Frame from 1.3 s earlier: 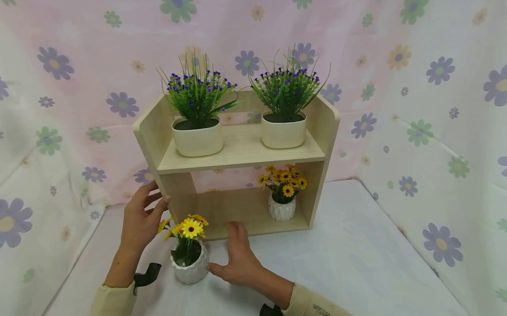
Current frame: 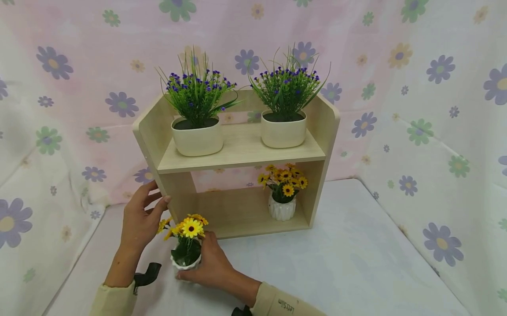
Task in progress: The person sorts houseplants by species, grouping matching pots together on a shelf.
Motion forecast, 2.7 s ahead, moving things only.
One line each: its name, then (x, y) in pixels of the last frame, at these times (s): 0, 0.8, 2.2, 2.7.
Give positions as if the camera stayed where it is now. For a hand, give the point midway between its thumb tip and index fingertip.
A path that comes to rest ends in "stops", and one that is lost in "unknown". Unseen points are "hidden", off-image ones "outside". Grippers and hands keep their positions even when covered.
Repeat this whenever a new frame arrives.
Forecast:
yellow daisies in a white textured pot: (187, 251) (194, 240) (213, 209) (218, 202)
right hand: (181, 250) (188, 241) (206, 211) (211, 204)

